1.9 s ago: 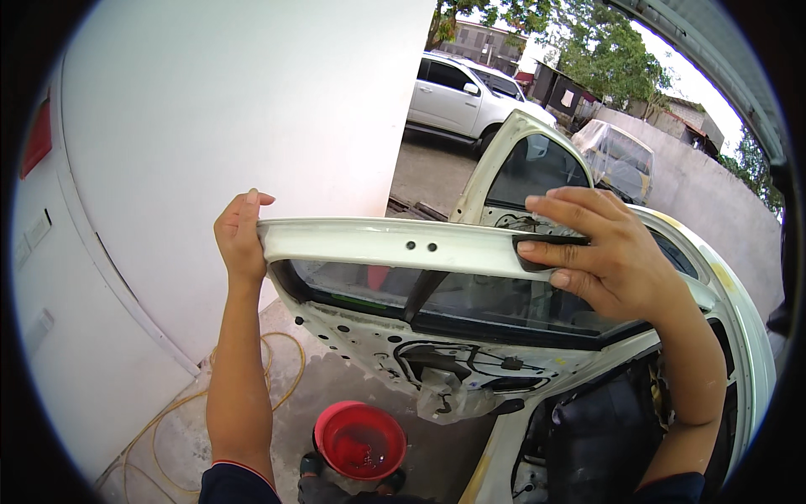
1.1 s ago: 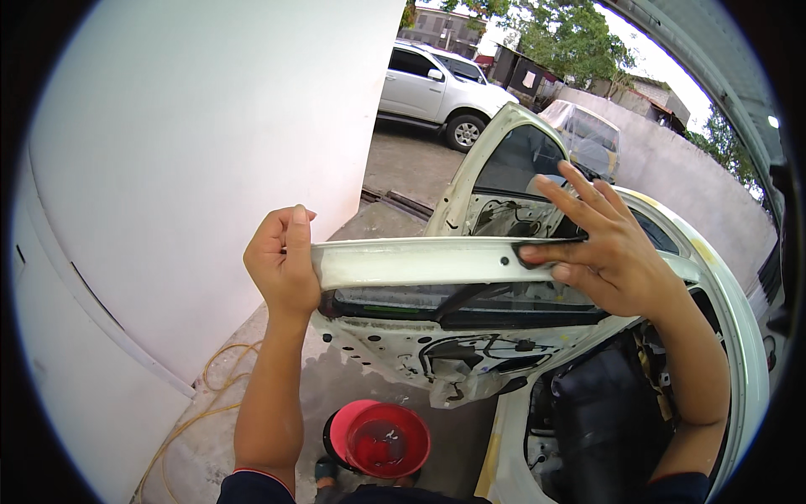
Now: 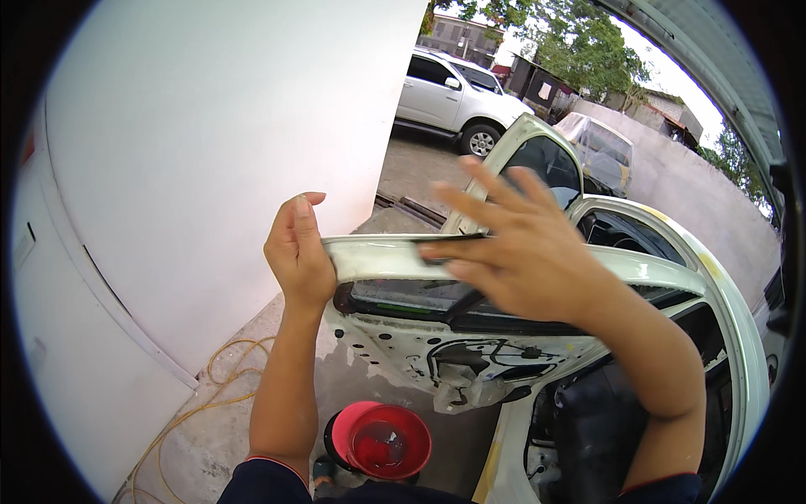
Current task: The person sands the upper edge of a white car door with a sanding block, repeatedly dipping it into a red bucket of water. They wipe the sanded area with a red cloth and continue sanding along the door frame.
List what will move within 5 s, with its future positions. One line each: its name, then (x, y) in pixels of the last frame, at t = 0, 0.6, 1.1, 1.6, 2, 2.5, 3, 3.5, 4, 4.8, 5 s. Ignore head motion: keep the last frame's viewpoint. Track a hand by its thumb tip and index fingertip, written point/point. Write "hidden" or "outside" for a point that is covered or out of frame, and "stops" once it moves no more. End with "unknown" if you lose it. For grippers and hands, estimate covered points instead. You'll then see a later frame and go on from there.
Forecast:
dark gray sandpaper piece: (438, 249) (363, 252) (427, 252) (386, 251) (365, 251) (368, 240) (352, 244) (500, 252) (532, 253) (643, 265) (673, 286)
left hand: (301, 200)/(323, 205) (306, 203)/(330, 201) (301, 208)/(327, 201) (261, 244)/(319, 191) (252, 267)/(313, 193) (247, 264)/(309, 187) (248, 255)/(308, 184) (258, 244)/(310, 186) (245, 238)/(295, 184) (224, 229)/(271, 181) (251, 257)/(247, 209)
right hand: (453, 269)/(436, 250) (404, 278)/(391, 259) (416, 271)/(399, 254) (386, 275)/(374, 259) (374, 271)/(358, 254) (368, 270)/(357, 255) (382, 274)/(363, 250) (483, 270)/(464, 248) (547, 279)/(532, 258) (649, 281)/(637, 267) (680, 311)/(666, 290)

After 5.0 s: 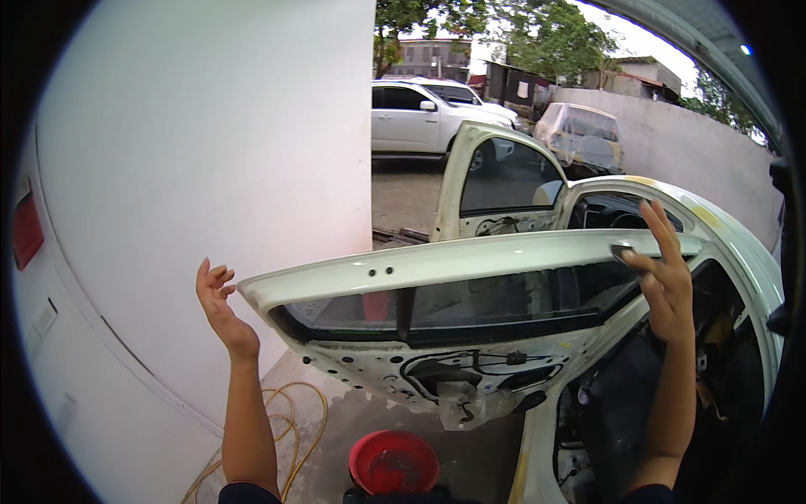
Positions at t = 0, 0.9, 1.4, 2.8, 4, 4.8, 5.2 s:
dark gray sandpaper piece: (625, 256) (506, 414) (473, 443) (296, 281) (255, 302) (236, 287) (231, 286)
left hand: (210, 303)/(209, 269) (419, 477)/(410, 478) (428, 441)/(422, 440) (301, 308)/(301, 282) (278, 302)/(269, 287) (238, 312)/(236, 275) (231, 309)/(232, 272)
right hand: (639, 284)/(619, 263) (502, 478)/(500, 487) (480, 441)/(471, 441) (441, 480)/(437, 487) (335, 235)/(367, 226) (386, 476)/(398, 481) (397, 465)/(393, 467)

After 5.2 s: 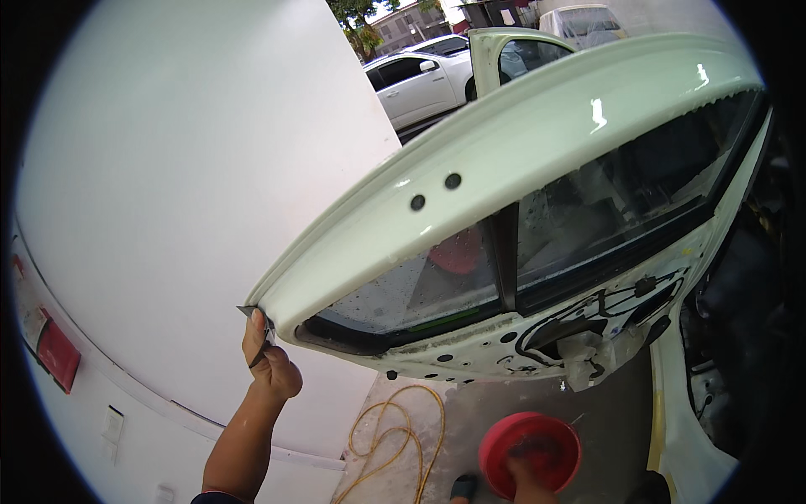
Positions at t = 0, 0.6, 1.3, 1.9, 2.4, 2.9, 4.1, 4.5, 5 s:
dark gray sandpaper piece: (259, 323) (276, 316) (298, 316) (329, 299) (339, 327) (321, 315) (325, 305) (348, 294) (319, 320)
red cloth: hidden (513, 464) (532, 454) (319, 232) (477, 279) (559, 468) (565, 469) (564, 474) (552, 465)
left hand: (270, 350)/(253, 305) (285, 348)/(276, 300) (305, 341)/(310, 299) (340, 320)/(331, 282) (357, 320)/(339, 295) (336, 322)/(329, 297) (337, 318)/(331, 288) (356, 315)/(348, 291) (335, 321)/(309, 304)
right hand: (530, 448)/(526, 450) (526, 455)/(524, 450) (563, 443)/(543, 430) (299, 248)/(318, 205) (489, 324)/(516, 285) (563, 460)/(569, 453) (567, 464)/(575, 460) (567, 469)/(573, 463) (557, 459)/(562, 452)

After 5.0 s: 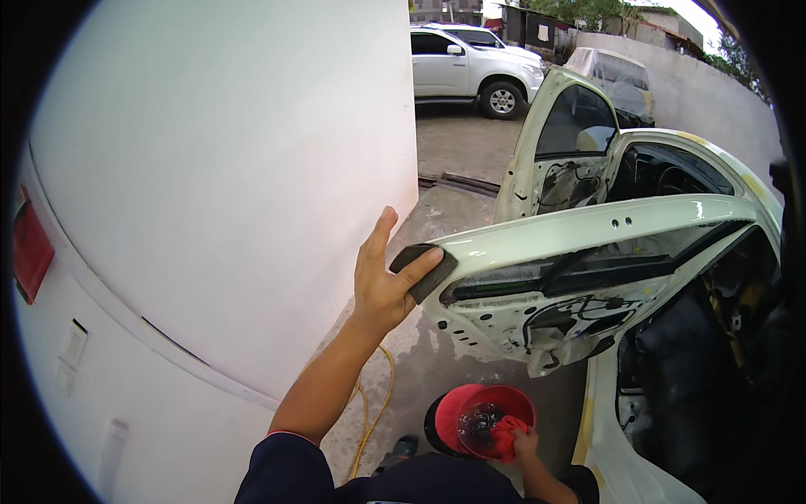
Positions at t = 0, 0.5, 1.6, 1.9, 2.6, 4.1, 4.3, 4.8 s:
dark gray sandpaper piece: (423, 268) (435, 247) (465, 245) (464, 245) (453, 259) (474, 243) (556, 227) (471, 239)
red cloth: (508, 435) (510, 440) (514, 235) (535, 231) (530, 227) (673, 241) (662, 329) (518, 415)
left hand: (427, 271)/(430, 253) (424, 261)/(441, 238) (452, 266)/(469, 245) (449, 268)/(465, 247) (458, 273)/(477, 251) (489, 307)/(499, 224) (554, 298)/(573, 213) (475, 313)/(485, 220)
right hand: (513, 430)/(516, 425) (520, 432)/(522, 424) (513, 233)/(486, 209) (530, 218)/(509, 184) (528, 223)/(510, 192) (684, 243)/(699, 208) (663, 348)/(676, 324) (520, 423)/(520, 409)

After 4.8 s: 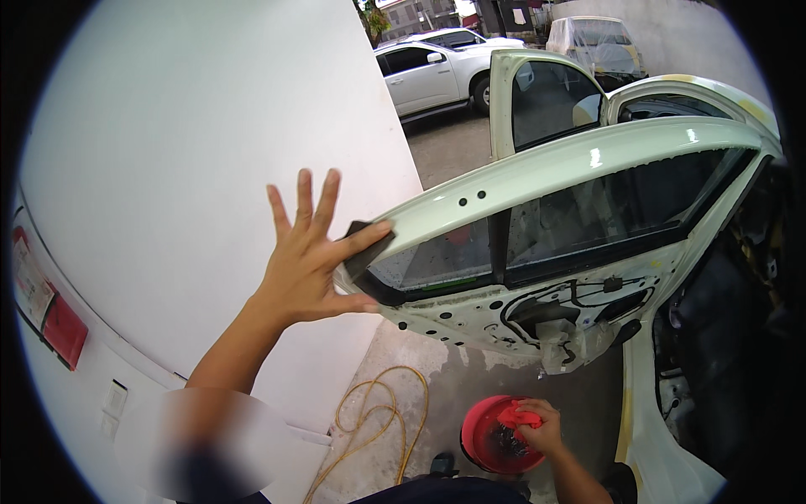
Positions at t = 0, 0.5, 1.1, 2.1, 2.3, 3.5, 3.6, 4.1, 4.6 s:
dark gray sandpaper piece: (366, 247) (351, 254) (627, 147) (521, 166) (542, 180) (555, 170) (569, 165) (557, 175) (578, 169)
red cloth: (518, 417) (489, 435) (516, 434) (550, 443) (560, 438) (562, 443) (560, 443) (554, 441) (552, 441)
left hand: (383, 314)/(382, 227) (375, 313)/(372, 230) (645, 226)/(633, 131) (507, 193)/(542, 152) (519, 181)/(563, 151) (534, 185)/(571, 147) (542, 196)/(575, 150) (572, 235)/(579, 141) (585, 236)/(588, 135)
right hand: (520, 426)/(519, 411) (487, 437)/(488, 423) (516, 435)/(517, 424) (549, 442)/(550, 433) (557, 438)/(556, 429) (563, 440)/(563, 434) (559, 441)/(559, 435) (553, 438)/(550, 432) (553, 439)/(551, 431)

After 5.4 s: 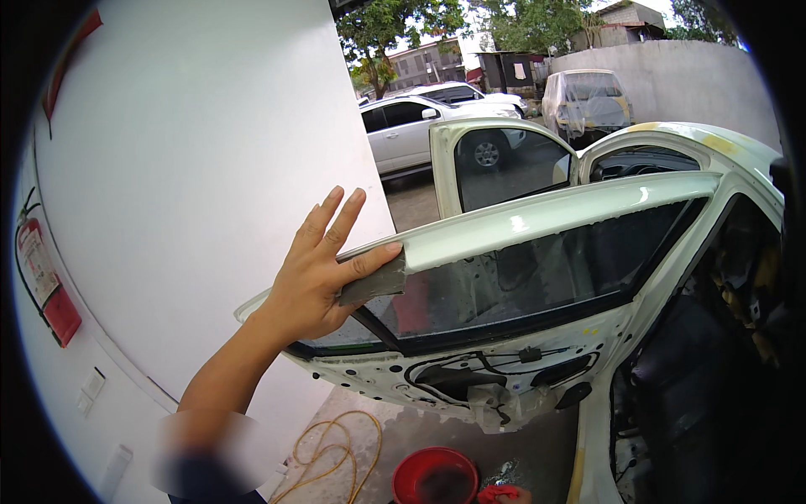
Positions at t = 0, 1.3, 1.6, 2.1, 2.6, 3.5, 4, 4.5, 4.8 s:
dark gray sandpaper piece: (373, 276) (496, 230) (504, 229) (490, 232) (599, 201) (406, 263) (319, 288) (302, 292) (310, 289)
red cloth: (496, 494) (502, 476) (503, 476) (516, 476) (509, 475) (272, 283) (645, 257) (525, 473) (472, 484)
left hand: (358, 288)/(390, 257) (472, 245)/(501, 226) (457, 259)/(480, 243) (509, 230)/(525, 208) (581, 219)/(566, 209) (278, 303)/(289, 285) (309, 293)/(332, 276) (309, 294)/(331, 278) (324, 282)/(348, 268)
right hand: (498, 497)/(497, 489) (500, 478)/(497, 469) (501, 477)/(498, 468) (510, 477)/(506, 470) (509, 476)/(506, 470) (274, 302)/(274, 288) (643, 257)/(655, 228) (526, 467)/(528, 461) (469, 482)/(462, 478)

